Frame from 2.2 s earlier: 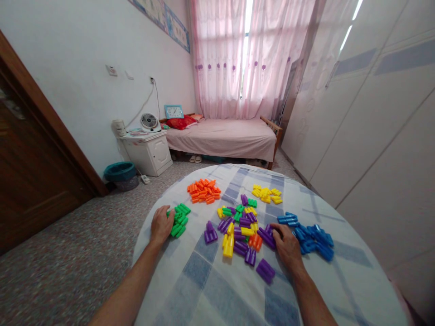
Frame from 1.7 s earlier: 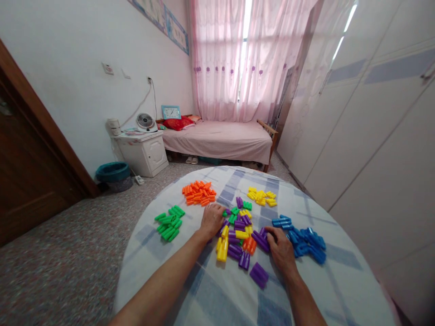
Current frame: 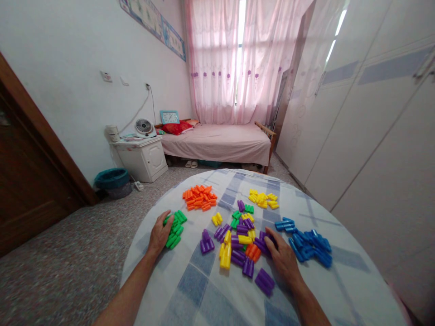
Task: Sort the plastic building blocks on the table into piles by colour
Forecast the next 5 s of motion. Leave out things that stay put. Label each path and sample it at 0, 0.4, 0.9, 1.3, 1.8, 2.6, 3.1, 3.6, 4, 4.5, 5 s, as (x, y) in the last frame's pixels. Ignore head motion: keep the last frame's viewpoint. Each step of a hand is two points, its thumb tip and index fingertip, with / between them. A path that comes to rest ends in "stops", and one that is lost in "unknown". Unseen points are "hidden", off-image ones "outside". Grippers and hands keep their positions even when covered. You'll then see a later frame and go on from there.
green block: (249, 209) (249, 209) (249, 209) (249, 209) (249, 209) (249, 209) (252, 210) (238, 205) (167, 213) hidden hidden
left hand: (172, 217)/(172, 212) (180, 212)/(182, 203) (235, 229)/(242, 218) (240, 228)/(243, 216) (236, 223)/(238, 213) (184, 206)/(181, 201) (249, 213)/(254, 209) (238, 210)/(241, 199) (170, 211)/(168, 207) (183, 210)/(184, 204) (210, 218)/(214, 218)

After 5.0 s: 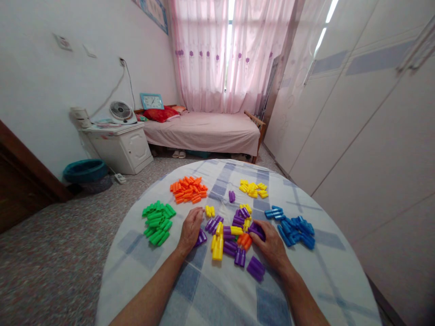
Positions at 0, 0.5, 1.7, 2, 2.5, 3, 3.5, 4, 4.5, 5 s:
orange block: (245, 241) (245, 241) (245, 241) (245, 241) (248, 242) (249, 242) (198, 184) hidden hidden hidden
purple block: (257, 231) (261, 248) (278, 287) (277, 288) stops
yellow block: (237, 231) (237, 231) (237, 231) (237, 231) (237, 231) (237, 231) (237, 231) (236, 231) (254, 242) (256, 246)
left hand: (201, 211)/(205, 210) (200, 212)/(208, 214) (201, 212)/(208, 215) (201, 213)/(208, 214) (248, 247)/(252, 238) (249, 245)/(251, 242) (203, 189)/(203, 183) (235, 238)/(237, 229) (250, 250)/(256, 232) (220, 223)/(221, 215)
right hand: (253, 233)/(251, 222) (260, 237)/(256, 234) (274, 264)/(277, 277) (263, 257)/(260, 252) (265, 239)/(259, 239) unknown

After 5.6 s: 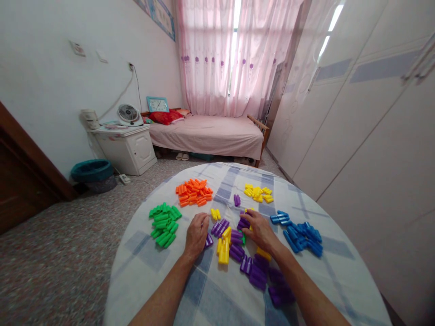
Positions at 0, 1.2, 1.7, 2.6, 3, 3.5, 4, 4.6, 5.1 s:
small green block: (243, 240) (243, 240) (248, 233) (156, 220) hidden hidden hidden hidden hidden
purple block: (236, 236) (236, 236) (236, 236) (236, 236) (236, 236) (236, 236) (261, 237) hidden hidden
yellow block: (263, 254) (263, 254) (263, 254) (263, 254) (256, 243) (252, 227) stops
left hand: (207, 217)/(211, 216) (233, 233)/(235, 224) (249, 240)/(251, 230) (163, 217)/(161, 211) (159, 215)/(159, 209) (184, 217)/(185, 207) (208, 222)/(212, 219) stops
right hand: (245, 229)/(240, 216) (281, 255)/(275, 253) (280, 256)/(274, 254) (267, 251)/(262, 252) (260, 250)/(254, 249) (252, 236)/(245, 227) (261, 244)/(252, 231) (247, 270)/(245, 251) (243, 262)/(240, 244)

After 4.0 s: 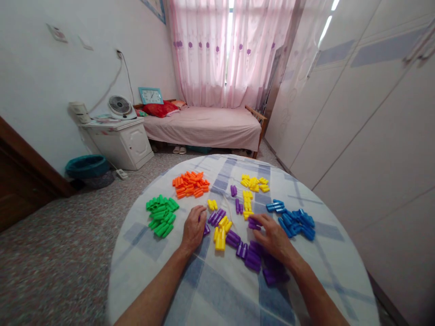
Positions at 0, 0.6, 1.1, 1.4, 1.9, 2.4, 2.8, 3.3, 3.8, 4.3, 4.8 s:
purple block: (216, 217) (216, 217) (216, 217) (216, 217) (216, 217) (216, 217) (218, 216) (218, 216) (216, 217) (207, 208) (265, 267)
purple block: (233, 239) (233, 239) (233, 239) (239, 239) (251, 242) stops
left hand: (204, 212)/(208, 209) (204, 211)/(208, 209) (205, 211)/(209, 210) (205, 211)/(210, 211) (205, 211)/(210, 211) (209, 216)/(212, 215) (215, 223)/(216, 214) (213, 222)/(215, 211) (215, 218)/(215, 212) (207, 212)/(207, 204) (267, 278)/(279, 268)
right hand: (256, 230)/(248, 219) (242, 255)/(241, 237) (239, 248)/(236, 232) (243, 247)/(237, 235) (278, 227)/(273, 222) (277, 229)/(271, 225) (277, 229)/(270, 226) stops

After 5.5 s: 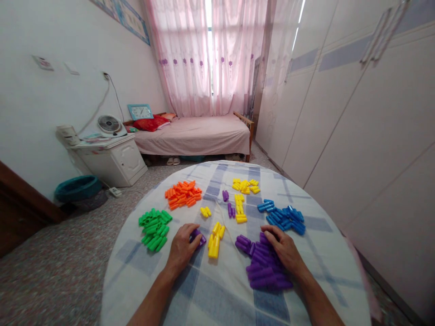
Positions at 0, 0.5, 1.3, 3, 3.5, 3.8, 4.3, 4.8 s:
purple three-stud block: (198, 238) (205, 242) (232, 264) stops
left hand: (201, 234)/(202, 227) (205, 239)/(204, 227) (216, 242)/(216, 228) unknown
right hand: (266, 232)/(261, 229) (266, 231)/(261, 229) (261, 229)/(257, 226) (284, 243)/(282, 238) (281, 243)/(278, 239) (281, 243)/(278, 240) (233, 203)/(233, 196) (225, 195)/(224, 190)

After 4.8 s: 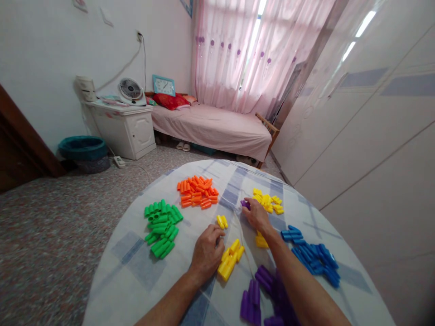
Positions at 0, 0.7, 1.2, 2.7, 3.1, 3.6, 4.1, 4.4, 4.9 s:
yellow block: (261, 241) (261, 241) (261, 241) (264, 242) (259, 195) hidden hidden hidden hidden
small yellow block: (260, 216) (260, 216) (259, 207) (245, 188) stops
long yellow block: (236, 250) (236, 250) (236, 250) (236, 250) (236, 250) (236, 250) (236, 250) (236, 252) (261, 210)
left hand: (220, 240)/(228, 238) (221, 239)/(228, 238) (222, 240)/(227, 239) (222, 241)/(227, 239) (222, 241)/(228, 239) (220, 239)/(224, 238) (219, 239)/(225, 235) (215, 235)/(222, 231) (219, 237)/(223, 228)
right hand: (247, 207)/(245, 201) (271, 241)/(269, 230) (258, 209)/(261, 204) (266, 248)/(259, 239) (255, 203)/(255, 193) (220, 224)/(218, 217) (255, 199)/(254, 191) (239, 259)/(228, 242) (255, 212)/(254, 207)

